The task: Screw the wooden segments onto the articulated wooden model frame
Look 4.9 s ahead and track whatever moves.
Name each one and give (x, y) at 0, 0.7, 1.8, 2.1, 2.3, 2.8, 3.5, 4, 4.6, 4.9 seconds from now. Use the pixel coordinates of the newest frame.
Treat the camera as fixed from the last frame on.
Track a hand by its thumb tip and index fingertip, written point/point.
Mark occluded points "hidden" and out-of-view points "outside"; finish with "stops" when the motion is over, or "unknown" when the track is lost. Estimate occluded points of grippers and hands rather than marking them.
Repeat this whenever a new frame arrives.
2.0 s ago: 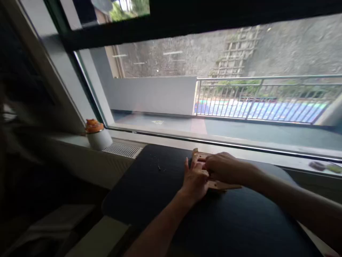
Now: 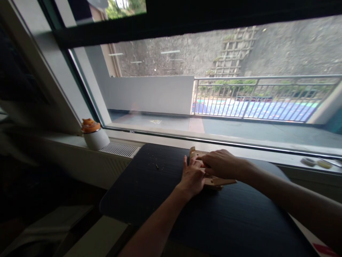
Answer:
right hand: (206, 170)/(206, 168) (209, 171)/(205, 168) (205, 168)/(207, 172) (210, 171)/(205, 171) (211, 172)/(212, 173) (210, 171)/(209, 173) (205, 169)/(207, 169) (208, 171)/(206, 172) (209, 170)/(208, 173) (205, 169)/(209, 170)

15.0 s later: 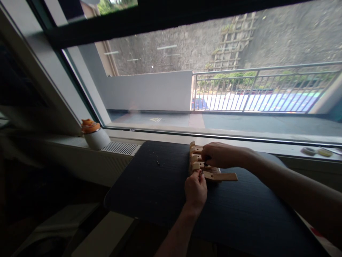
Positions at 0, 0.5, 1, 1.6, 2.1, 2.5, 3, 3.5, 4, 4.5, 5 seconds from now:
small black-handled screwdriver: (205, 162) (207, 163) (208, 162) (206, 163) (207, 162) (206, 164) (208, 163) (205, 161) (204, 152) stops
angled wooden segment with holes: (218, 176) (216, 173) (219, 176) (217, 174) (218, 175) (218, 175) (218, 174) (218, 176) (213, 165) stops
left hand: (203, 174)/(203, 170) (205, 178)/(201, 169) (203, 174)/(205, 170) (205, 176)/(205, 169) (203, 175)/(205, 170) (203, 174)/(205, 170) (203, 175)/(205, 170) (204, 175)/(205, 170) (204, 168)/(203, 162) (203, 164)/(205, 164) (205, 167)/(203, 163)
right hand: (209, 162)/(208, 166) (212, 162)/(212, 165) (212, 163)/(211, 167) (211, 164)/(209, 167) (211, 161)/(208, 164) (207, 163)/(204, 163) (213, 161)/(212, 162) (203, 155)/(203, 155) (203, 146)/(202, 147) (203, 145)/(199, 142) (204, 146)/(200, 140)

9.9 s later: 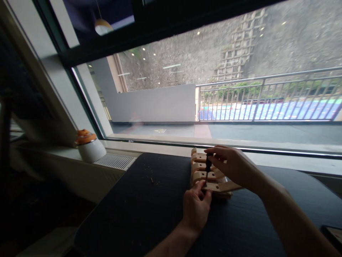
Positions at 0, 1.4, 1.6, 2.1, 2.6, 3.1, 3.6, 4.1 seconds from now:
right hand: (210, 156)/(203, 152) (206, 156)/(200, 153) (205, 156)/(200, 154) (206, 156)/(200, 154) (205, 156)/(198, 153) (203, 158)/(202, 156) (206, 157)/(198, 152) (202, 159)/(202, 156)

